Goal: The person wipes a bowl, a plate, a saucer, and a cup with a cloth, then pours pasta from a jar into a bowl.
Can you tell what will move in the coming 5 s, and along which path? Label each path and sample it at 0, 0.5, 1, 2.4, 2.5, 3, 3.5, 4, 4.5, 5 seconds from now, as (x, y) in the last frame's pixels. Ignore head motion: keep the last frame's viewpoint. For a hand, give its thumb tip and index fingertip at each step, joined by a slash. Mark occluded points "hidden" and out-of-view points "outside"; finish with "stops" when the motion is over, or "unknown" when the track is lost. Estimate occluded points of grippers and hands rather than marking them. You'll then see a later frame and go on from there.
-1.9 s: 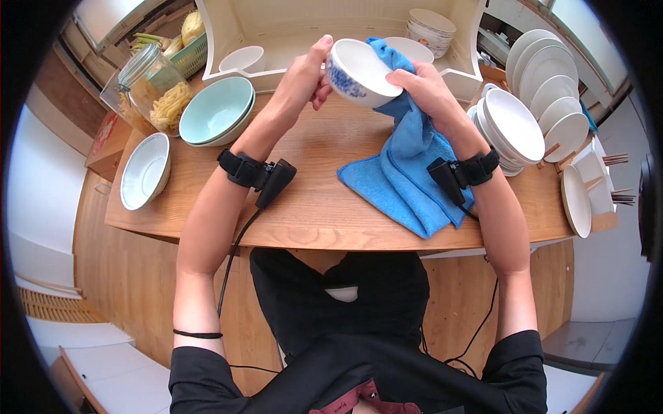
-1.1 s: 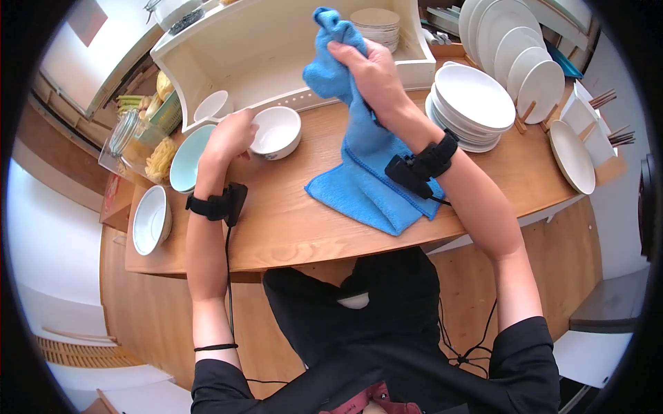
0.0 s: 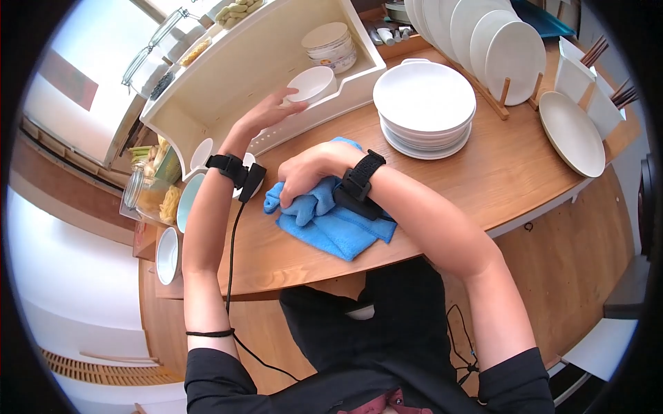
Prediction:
blue cloth: (323, 212) (327, 207) (326, 179) (320, 198) (322, 198) (322, 198) (315, 204) (320, 199) (325, 200) (316, 207)
white bowl with red flowers: (312, 86) (260, 83) (195, 164) (226, 161) (226, 161) (225, 168) (232, 192) (219, 166) (232, 173) (231, 195)
left hand: (305, 103)/(295, 93) (267, 96)/(258, 102) (239, 157)/(234, 155) (216, 158)/(269, 144) (209, 160)/(259, 138) (212, 162)/(255, 141) (238, 162)/(263, 148) (230, 177)/(244, 145) (243, 180)/(254, 148) (256, 191)/(264, 155)
right hand: (290, 207)/(301, 198) (279, 180)/(294, 177) (292, 69)/(284, 84) (287, 72)/(264, 88) (292, 74)/(264, 87) (280, 80)/(267, 101) (261, 102)/(260, 128) (282, 81)/(263, 93) (280, 86)/(268, 104) (259, 107)/(261, 121)

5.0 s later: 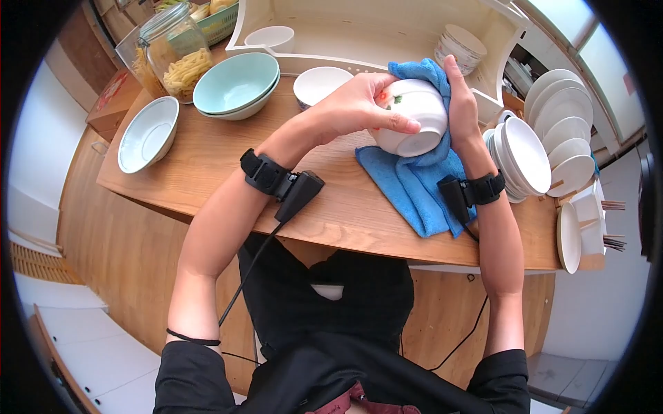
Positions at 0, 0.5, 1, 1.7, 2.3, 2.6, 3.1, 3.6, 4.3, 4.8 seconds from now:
blue cloth: (421, 180) (421, 174) (419, 178) (420, 176) (420, 180) (423, 174) (423, 171) (421, 168) (420, 171) (424, 163)
white bowl with red flowers: (410, 117) (434, 85) (411, 102) (428, 86) (405, 115) (421, 93) (426, 79) (416, 85) (430, 81) (420, 86)
left hand: (418, 132)/(413, 98) (422, 108)/(422, 80) (412, 99)/(410, 76) (414, 88)/(416, 77) (414, 114)/(411, 95) (419, 92)/(408, 69) (401, 67)/(407, 69) (417, 97)/(392, 53) (406, 68)/(415, 74) (425, 103)/(392, 57)
right hand: (449, 59)/(421, 65) (486, 69)/(448, 47) (466, 57)/(422, 58) (479, 67)/(444, 48) (456, 59)/(422, 81) (486, 62)/(446, 54) (496, 72)/(464, 60) (486, 66)/(452, 89) (495, 73)/(469, 62) (486, 66)/(465, 97)

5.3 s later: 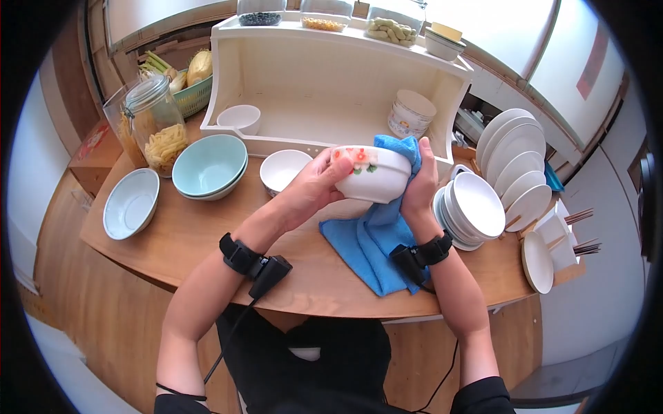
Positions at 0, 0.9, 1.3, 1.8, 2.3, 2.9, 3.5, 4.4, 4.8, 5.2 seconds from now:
blue cloth: (375, 236) (378, 230) (404, 216) (405, 210) (393, 215) (396, 219) (433, 211) (577, 236) (575, 222) (579, 216)
white bowl with red flowers: (372, 173) (364, 191) (358, 181) (347, 176) (343, 174) (336, 171) (330, 171) (322, 171) stops
left hand: (346, 154)/(359, 153) (367, 204)/(349, 194) (357, 208)/(342, 189) (344, 205)/(330, 189) (337, 209)/(320, 192) (331, 210)/(312, 191) (329, 200)/(320, 184) (457, 237)/(440, 226) (460, 229)/(440, 218) (458, 214)/(440, 210)
right hand: (428, 142)/(404, 141) (410, 139)/(403, 168) (484, 134)/(455, 126) (484, 134)/(460, 126) (457, 128)/(428, 139) (451, 125)/(425, 142) (525, 118)/(501, 107) (628, 223)/(624, 198) (624, 204)/(617, 182) (623, 195)/(615, 175)

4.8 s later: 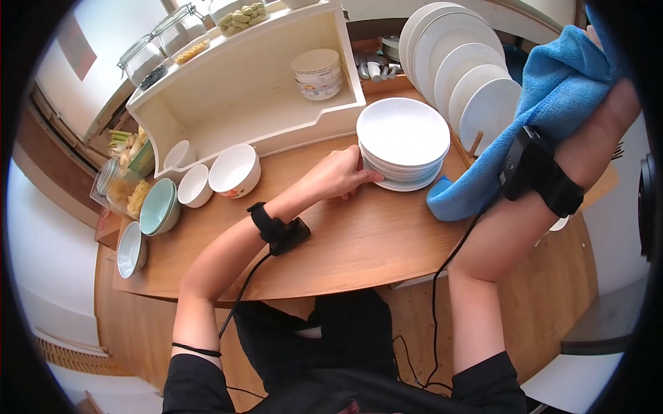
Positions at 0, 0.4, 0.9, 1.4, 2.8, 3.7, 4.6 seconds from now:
blue cloth: (534, 114) (534, 99) (520, 81) (496, 81) (264, 183) (324, 167) (275, 202)
white bowl with gray floral trim: (316, 63) (316, 63) (319, 63) (320, 67) (267, 151) (273, 111) (261, 144)
left hand: (383, 177)/(357, 172) (374, 161)/(353, 164) (315, 76)/(302, 63) (321, 73)/(306, 72) (235, 157)/(255, 154) (193, 153)/(226, 134) (229, 156)/(239, 132)

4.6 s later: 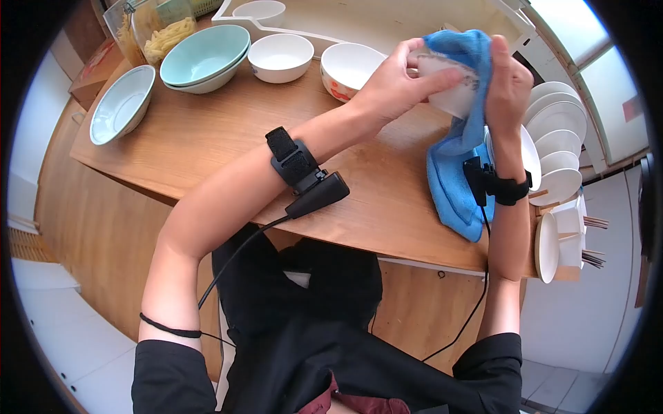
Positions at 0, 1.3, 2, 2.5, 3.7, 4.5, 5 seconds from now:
white bowl with gray floral trim: (449, 83) (464, 71) (466, 75) (445, 84) (470, 78) (450, 89) (469, 83)
left hand: (458, 79)/(433, 51) (438, 42)/(458, 53) (436, 38)/(466, 55) (458, 74)/(438, 58) (447, 54)/(453, 59) (447, 63)/(443, 72) (454, 63)/(454, 64)
right hand: (490, 43)/(478, 76) (522, 46)/(495, 48) (535, 51)/(505, 47) (496, 40)/(475, 73) (531, 50)/(506, 41) (491, 35)/(476, 76) (516, 36)/(492, 48)

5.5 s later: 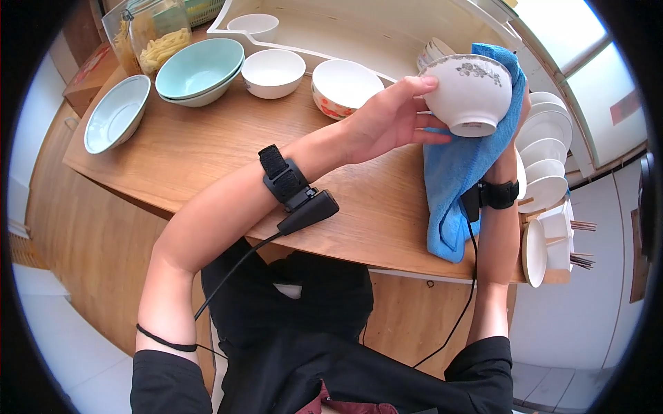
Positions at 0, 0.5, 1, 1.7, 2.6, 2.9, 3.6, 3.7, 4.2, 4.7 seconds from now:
blue cloth: (454, 171) (446, 168) (439, 174) (451, 169) (444, 172) (438, 175) (446, 173) (443, 174) (448, 172) (449, 172)
white bowl with gray floral trim: (466, 93) (451, 92) (437, 102) (458, 98) (447, 95) (430, 109) (449, 99) (445, 100) (455, 98) (458, 101)
left hand: (436, 76)/(458, 90) (432, 75)/(436, 77) (441, 94)/(426, 79) (438, 79)/(449, 82) (427, 73)/(437, 76) (445, 100)/(434, 83) (445, 99)/(437, 73) (445, 100)/(434, 75) (435, 88)/(438, 74) (437, 80)/(445, 81)
right hand: (494, 75)/(498, 57) (506, 58)/(478, 59) (482, 56)/(464, 88) (486, 73)/(489, 57) (499, 64)/(474, 59) (461, 60)/(446, 90) (498, 57)/(475, 65) (497, 57)/(473, 69) (514, 62)/(490, 63) (507, 77)/(494, 59)

